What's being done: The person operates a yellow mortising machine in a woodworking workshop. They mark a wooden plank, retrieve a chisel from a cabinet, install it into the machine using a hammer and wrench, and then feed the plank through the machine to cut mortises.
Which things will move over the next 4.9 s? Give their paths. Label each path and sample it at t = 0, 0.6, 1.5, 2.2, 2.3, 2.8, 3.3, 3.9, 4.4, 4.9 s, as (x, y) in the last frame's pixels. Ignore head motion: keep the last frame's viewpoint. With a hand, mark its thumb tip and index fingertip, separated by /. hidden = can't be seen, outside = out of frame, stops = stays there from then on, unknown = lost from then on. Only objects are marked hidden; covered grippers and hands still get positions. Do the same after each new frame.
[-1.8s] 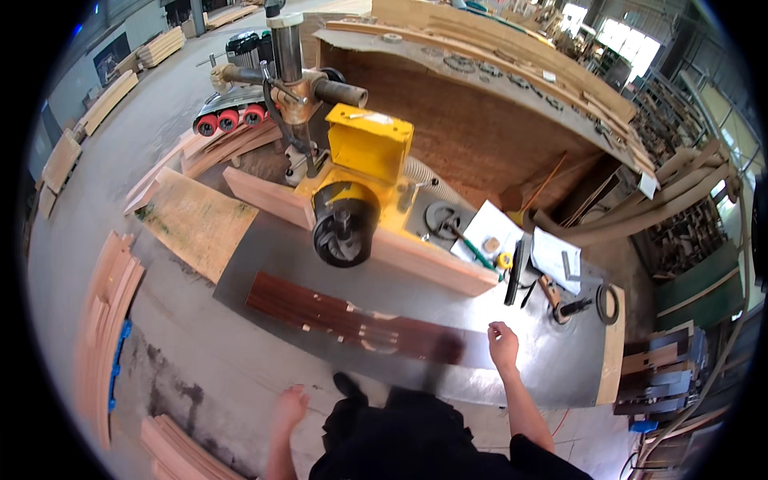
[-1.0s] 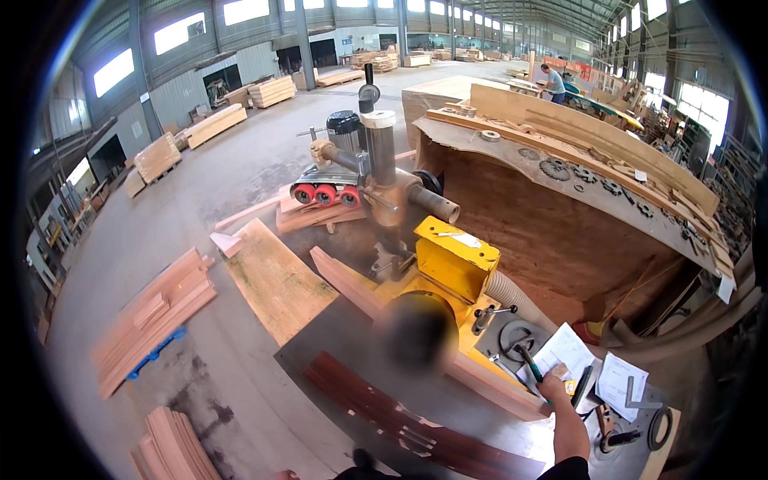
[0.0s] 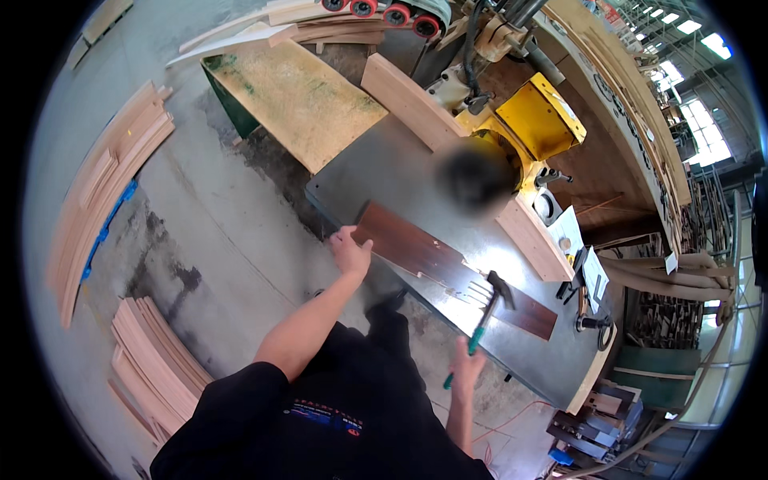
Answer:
dark reddish-brown slotted plank: (462, 277) (465, 293) (465, 290) (357, 273) (331, 275) (308, 283) (314, 280) (330, 276) (414, 248) (419, 238)
green-handled claw hammer: (485, 318) (392, 297) (379, 287) (405, 330) (407, 332) (431, 318) (429, 336) (512, 327) (529, 332) (529, 332)
left hand: (368, 243)/(352, 230) (370, 285)/(365, 288) (370, 282)/(367, 288) (225, 250)/(239, 246) (199, 260)/(212, 258) (182, 295)/(191, 283) (181, 288)/(189, 279) (181, 248)/(190, 261) (285, 165)/(279, 174) (328, 128)/(311, 119)
right hand: (462, 336)/(462, 347) (388, 317)/(387, 335) (385, 304)/(381, 325) (399, 348)/(395, 364) (402, 353)/(397, 368) (422, 342)/(414, 358) (415, 351)/(406, 365) (502, 340)/(498, 352) (487, 305)/(499, 287) (495, 290)/(499, 283)

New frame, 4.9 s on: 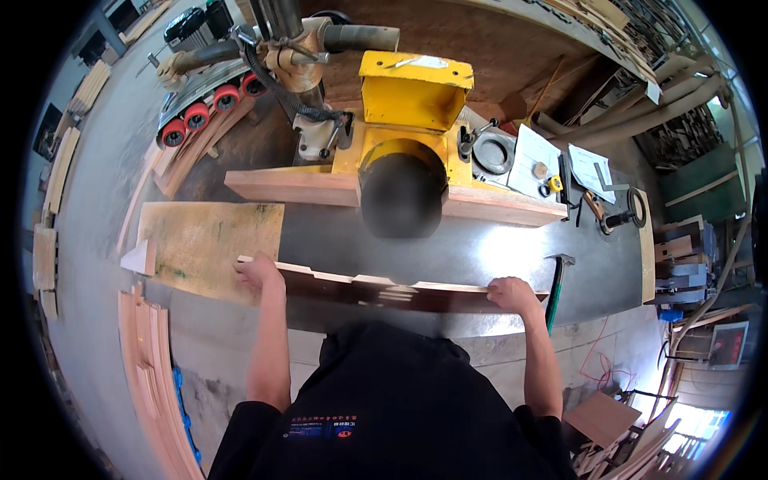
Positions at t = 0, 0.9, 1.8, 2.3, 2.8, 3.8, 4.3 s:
dark reddish-brown slotted plank: (394, 293) (389, 290) (396, 289) (404, 228) (412, 227) stops
green-handled claw hammer: (556, 288) (556, 288) (556, 288) (556, 288) (554, 286) (528, 300) (514, 301)
left hand: (255, 260)/(238, 264) (316, 206)/(315, 195) (268, 252)/(255, 254) (263, 222)/(259, 223) (354, 230)/(353, 210) (373, 233)/(375, 223) (357, 231)/(359, 204)
right hand: (492, 293)/(493, 282) (491, 214)/(494, 203) (523, 294)/(533, 297) (559, 236)/(557, 235) (550, 307)/(557, 298) (525, 328)/(536, 309) (506, 322)/(514, 318)

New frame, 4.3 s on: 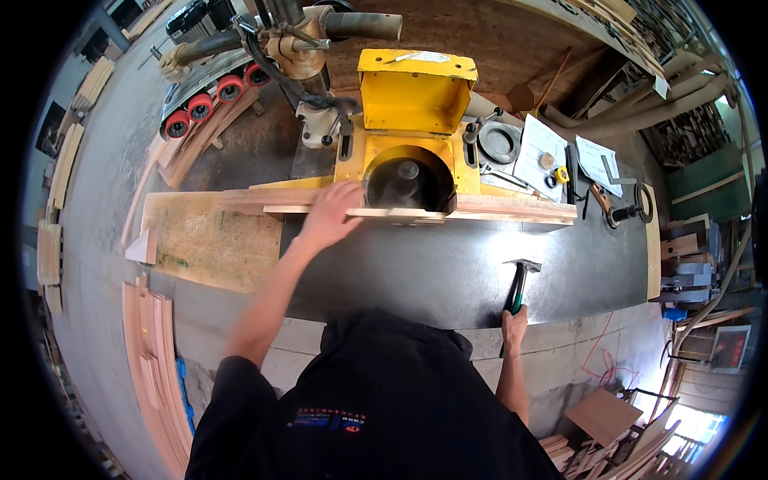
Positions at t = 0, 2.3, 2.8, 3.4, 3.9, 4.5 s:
dark reddish-brown slotted plank: (413, 215) (360, 216) (395, 214) (445, 217) stops
green-handled claw hammer: (517, 292) (326, 241) (436, 297) (542, 300) (553, 276) (554, 253)
left hand: (357, 219)/(360, 192) (283, 213)/(282, 193) (265, 217)/(264, 191) (521, 195)/(512, 193) (522, 194)/(506, 204) (518, 196)/(504, 203)
right hand: (509, 314)/(517, 310) (328, 247)/(345, 237) (445, 306)/(459, 303) (541, 307)/(553, 302) (546, 285)/(553, 274) (546, 270)/(554, 261)

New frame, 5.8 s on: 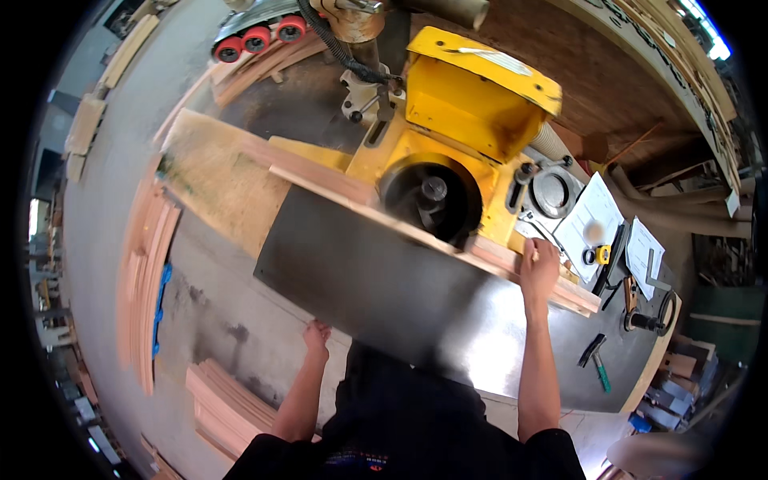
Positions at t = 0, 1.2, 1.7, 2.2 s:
yellow hinged cutter guard lid: (480, 94) (480, 94) (480, 94) (442, 176)
right hand: (532, 244)/(533, 242) (552, 256)/(553, 254) (583, 88)/(590, 81) (465, 231)/(487, 201)

